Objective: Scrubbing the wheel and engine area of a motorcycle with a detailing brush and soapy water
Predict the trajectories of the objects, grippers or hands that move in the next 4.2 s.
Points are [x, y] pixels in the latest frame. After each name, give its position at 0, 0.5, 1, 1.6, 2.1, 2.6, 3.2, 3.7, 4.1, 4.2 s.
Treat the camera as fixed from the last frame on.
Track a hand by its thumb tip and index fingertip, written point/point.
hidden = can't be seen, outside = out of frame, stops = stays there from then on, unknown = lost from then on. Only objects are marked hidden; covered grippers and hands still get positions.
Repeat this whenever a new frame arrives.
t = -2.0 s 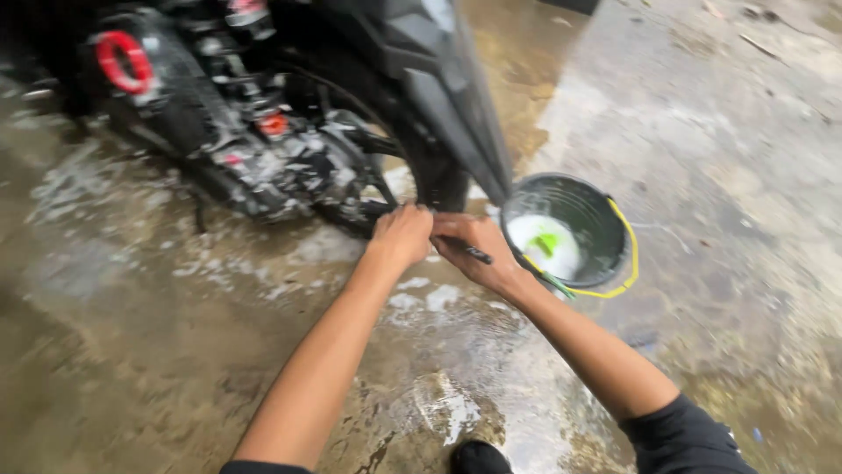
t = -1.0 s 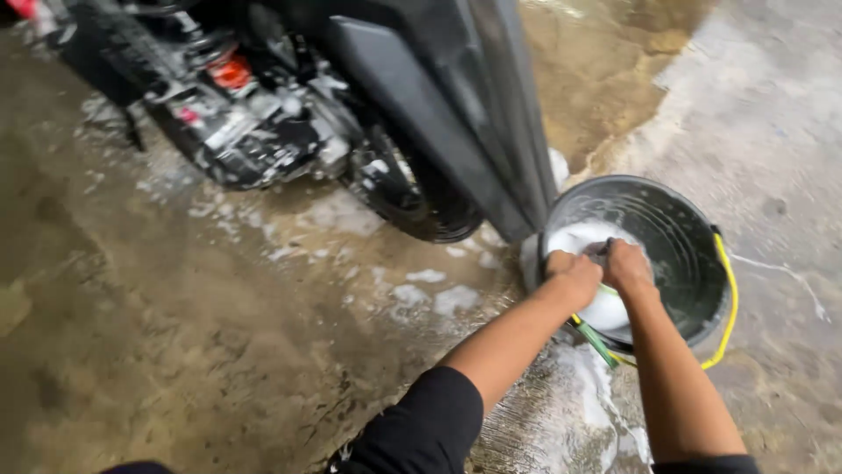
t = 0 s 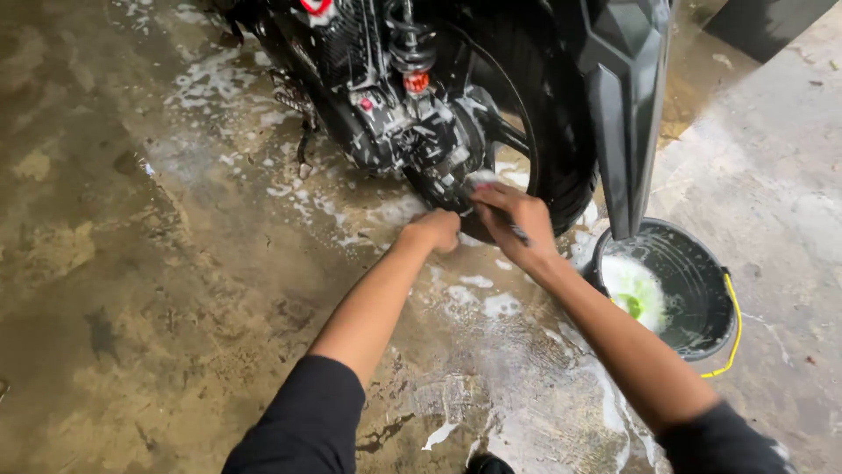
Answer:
black detailing brush with red collar: [500, 211] [459, 213] [480, 174] [467, 206] [467, 213] [487, 186] [484, 200] [487, 163] [513, 189] [512, 159]
left hand: [452, 239]/[452, 234] [438, 208]/[441, 174] [431, 212]/[437, 182] [441, 217]/[437, 183] [439, 226]/[435, 221] [450, 214]/[449, 206] [443, 229]/[445, 230] [446, 219]/[459, 204] [442, 222]/[444, 211] [439, 220]/[444, 211]
right hand: [480, 207]/[469, 197] [446, 200]/[441, 189] [469, 155]/[469, 144] [441, 198]/[441, 192] [460, 194]/[457, 181] [463, 170]/[460, 158] [468, 186]/[473, 177] [470, 138]/[472, 129] [505, 162]/[507, 162] [492, 136]/[495, 139]

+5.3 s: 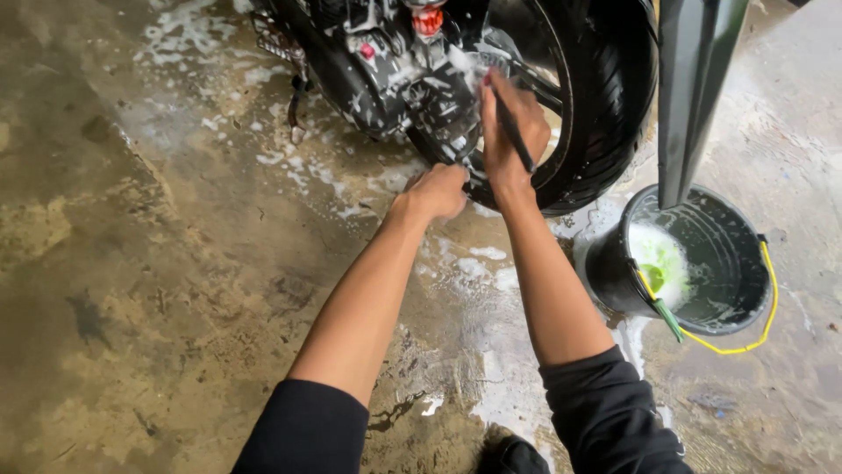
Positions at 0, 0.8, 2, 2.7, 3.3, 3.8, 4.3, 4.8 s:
black detailing brush with red collar: [505, 116] [507, 137] [508, 76] [488, 91] [491, 100] [506, 168] [503, 132] [497, 97]
left hand: [450, 195]/[458, 194] [461, 179]/[467, 163] [458, 124]/[445, 69] [453, 124]/[440, 78] stops
right hand: [486, 88]/[493, 73] [495, 105]/[498, 89] [491, 51]/[490, 38] [476, 72]/[464, 61] [477, 84]/[467, 75] [492, 149]/[485, 134] [492, 112]/[483, 92] [478, 75]/[473, 56]

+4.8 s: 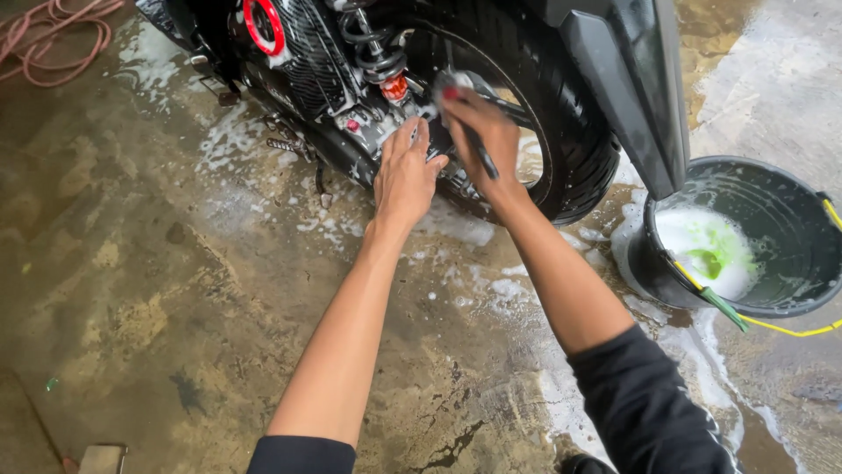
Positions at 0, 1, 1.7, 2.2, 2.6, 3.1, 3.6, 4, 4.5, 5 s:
black detailing brush with red collar: [468, 129] [475, 143] [474, 127] [499, 194] [505, 203] [472, 235] [493, 181] [487, 213] [491, 196] [478, 220]
left hand: [445, 160]/[423, 125] [445, 162]/[424, 126] [447, 159]/[424, 121] [444, 163]/[426, 123] [441, 162]/[425, 123] [440, 166]/[425, 120] [442, 164]/[425, 122] [443, 164]/[426, 120] [458, 190]/[462, 150] [458, 199]/[462, 154]
right hand: [446, 116]/[438, 101] [460, 128]/[448, 111] [451, 112]/[445, 100] [480, 176]/[477, 160] [485, 182]/[488, 170] [453, 219]/[452, 213] [470, 176]/[467, 169] [477, 197]/[475, 181] [469, 195]/[464, 184] [473, 212]/[465, 202]

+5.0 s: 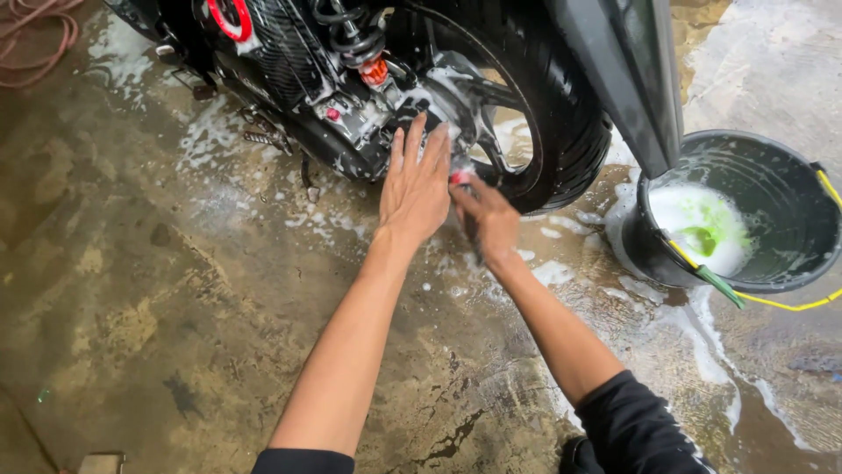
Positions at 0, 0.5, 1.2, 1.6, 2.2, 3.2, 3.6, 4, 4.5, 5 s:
black detailing brush with red collar: [467, 208] [493, 165] [479, 140] [485, 144] [491, 136] [495, 179] [500, 157] [472, 157] [479, 182] [467, 147]
left hand: [444, 187]/[446, 141] [437, 186]/[446, 134] [429, 176]/[433, 122] [423, 168]/[432, 119] [422, 162]/[430, 115] [432, 165]/[431, 119] [433, 168]/[432, 120] [426, 163]/[431, 114] stops
right hand: [461, 200]/[453, 190] [475, 150]/[468, 135] [470, 144]/[460, 135] [459, 122]/[454, 117] [464, 119]/[461, 112] [476, 157]/[475, 149] [473, 146]/[476, 138] [453, 138]/[445, 126] [465, 160]/[461, 145] [454, 122]/[445, 107]

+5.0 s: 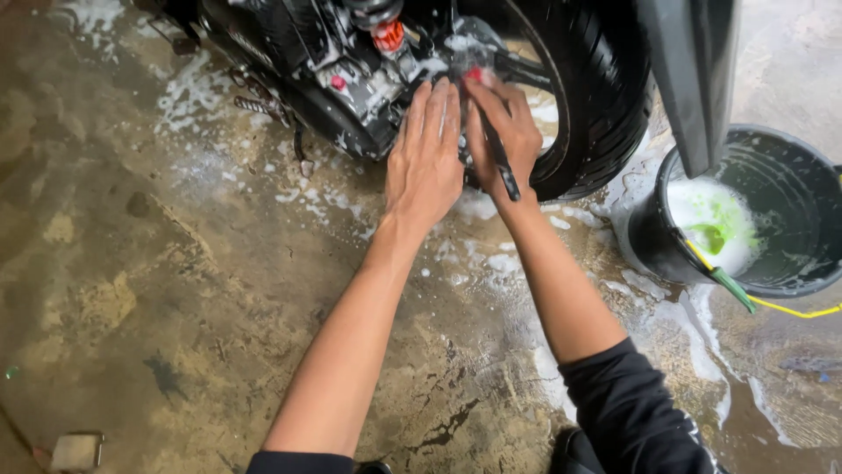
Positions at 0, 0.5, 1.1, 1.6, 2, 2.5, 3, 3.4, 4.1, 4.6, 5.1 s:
black detailing brush with red collar: [489, 129] [541, 144] [492, 192] [482, 187] [451, 226] [491, 183] [486, 185] [466, 202] [428, 181] [492, 189] [460, 191]
left hand: [444, 140]/[454, 89] [450, 150]/[454, 94] [446, 159]/[453, 97] [419, 152]/[420, 93] [444, 170]/[420, 97] [405, 192]/[429, 116] [460, 254]/[460, 239] [449, 208]/[430, 177] [446, 241]/[441, 243] [448, 247]/[458, 219] [438, 210]/[417, 173]
right hand: [477, 100]/[469, 82] [507, 121]/[517, 106] [471, 176]/[466, 163] [468, 159]/[468, 142] [435, 209]/[426, 200] [470, 177]/[463, 163] [475, 185]/[453, 177] [443, 192]/[442, 186] [402, 179]/[404, 176] [474, 166]/[466, 175] [429, 180]/[428, 179]

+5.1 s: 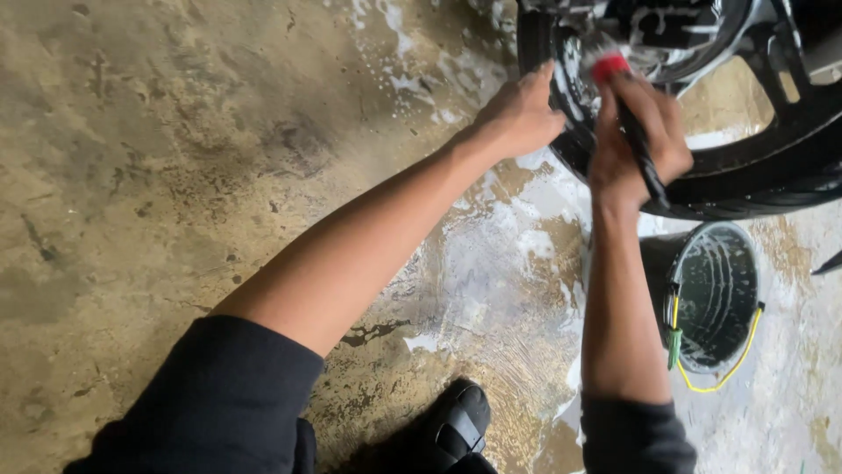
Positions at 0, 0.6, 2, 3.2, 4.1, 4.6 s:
black detailing brush with red collar: [631, 125] [584, 93] [577, 86] [694, 180] [646, 156] [696, 151]
left hand: [547, 120]/[551, 59] [568, 120]/[548, 78] [534, 133]/[522, 113] [529, 146]/[522, 114] [498, 165]/[493, 141] [492, 182]/[485, 157]
right hand: [600, 81]/[616, 81] [570, 70]/[573, 61] [557, 62]/[566, 53] [670, 133]/[681, 131] [607, 111]/[612, 121] [658, 98]/[672, 104]

